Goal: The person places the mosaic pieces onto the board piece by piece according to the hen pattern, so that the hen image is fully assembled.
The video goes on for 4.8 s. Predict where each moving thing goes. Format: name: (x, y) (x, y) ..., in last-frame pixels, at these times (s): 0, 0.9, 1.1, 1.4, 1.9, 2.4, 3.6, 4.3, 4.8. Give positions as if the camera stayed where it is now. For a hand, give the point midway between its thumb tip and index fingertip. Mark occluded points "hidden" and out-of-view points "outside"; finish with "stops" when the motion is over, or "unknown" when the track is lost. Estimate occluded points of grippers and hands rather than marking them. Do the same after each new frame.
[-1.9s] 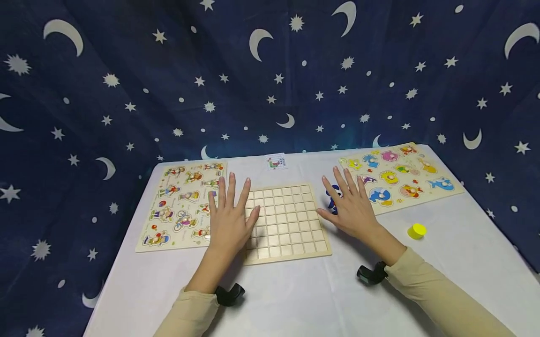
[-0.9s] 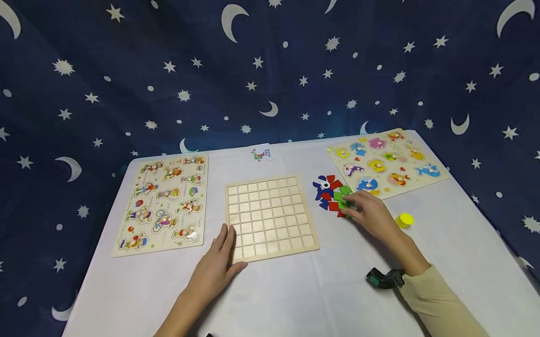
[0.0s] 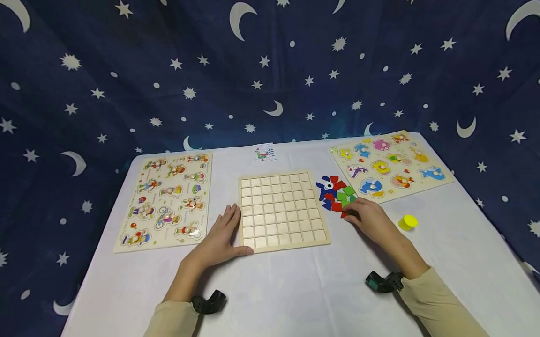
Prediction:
red triangle mosaic piece: (344, 215) (339, 216) (339, 216) (337, 214) (324, 205) (274, 199) (247, 200) stops
left hand: (246, 229) (244, 210) stops
right hand: (347, 216) (343, 219) (342, 219) (341, 219) (325, 210) (277, 200) (249, 201) stops

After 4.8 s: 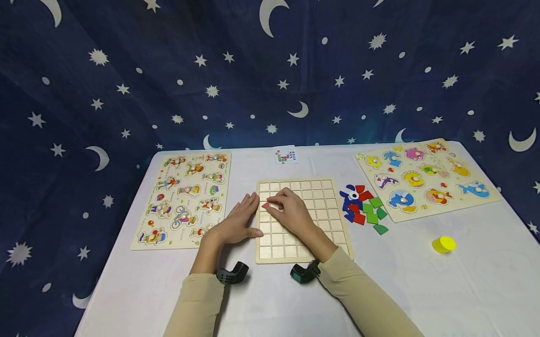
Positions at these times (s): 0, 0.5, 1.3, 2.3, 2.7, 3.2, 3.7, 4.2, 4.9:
right hand: (268, 205) (268, 205) (268, 205) (354, 196) (354, 199) (362, 199) (362, 191) stops

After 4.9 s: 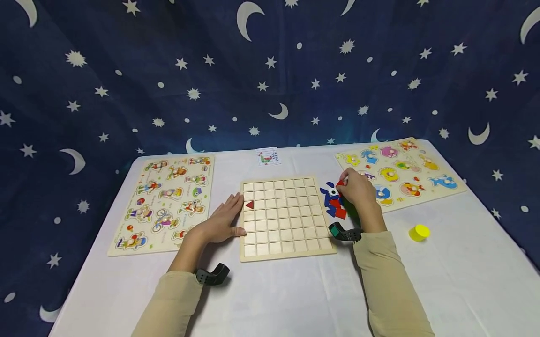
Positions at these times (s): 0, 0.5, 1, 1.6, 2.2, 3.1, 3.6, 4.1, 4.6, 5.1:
red quarter-circle mosaic piece: (341, 183) (340, 173) (326, 174) (319, 174) (307, 179) (259, 192) stops
right hand: (343, 185) (337, 176) (323, 176) (316, 174) (308, 179) (262, 190) (259, 192) stops

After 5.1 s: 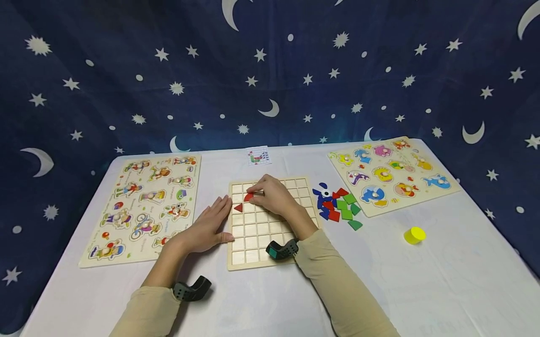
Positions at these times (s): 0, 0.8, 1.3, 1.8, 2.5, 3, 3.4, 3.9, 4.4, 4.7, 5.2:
white square eye piece: (327, 194) (326, 193) (325, 192) (320, 188) (264, 199) (252, 205) stops
right hand: (249, 197) (323, 188) (326, 193) (320, 189) (268, 199) (254, 205) (252, 207) (249, 209) (249, 209) (250, 208) (305, 189)

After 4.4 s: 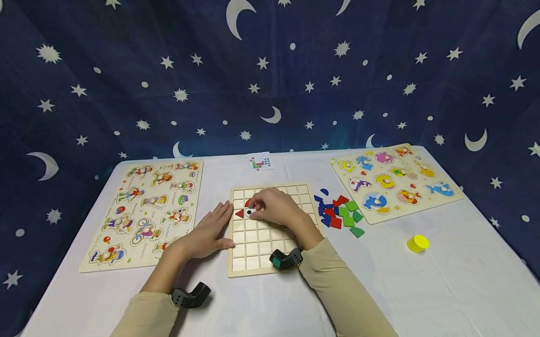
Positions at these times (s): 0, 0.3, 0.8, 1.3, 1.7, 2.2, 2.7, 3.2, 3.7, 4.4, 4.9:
green square mosaic piece: (344, 212) (344, 212) hidden hidden hidden (332, 205) (329, 203) (330, 202) (315, 194) (256, 213) (250, 222)
right hand: (250, 214) (251, 213) (307, 194) (336, 204) (335, 203) (329, 200) (330, 206) (331, 205) (318, 193) (259, 211) (252, 221)

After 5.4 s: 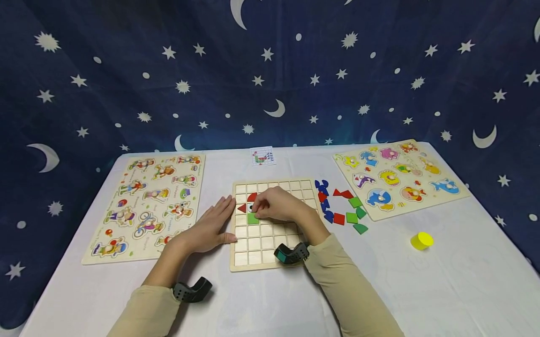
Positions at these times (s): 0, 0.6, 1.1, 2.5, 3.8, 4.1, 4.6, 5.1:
green square mosaic piece: (355, 202) (355, 202) (355, 202) (337, 199) (278, 201) (258, 218) (252, 228) (253, 230)
right hand: (255, 217) (255, 217) (265, 207) (338, 200) (284, 201) (261, 218) (255, 227) (256, 229)

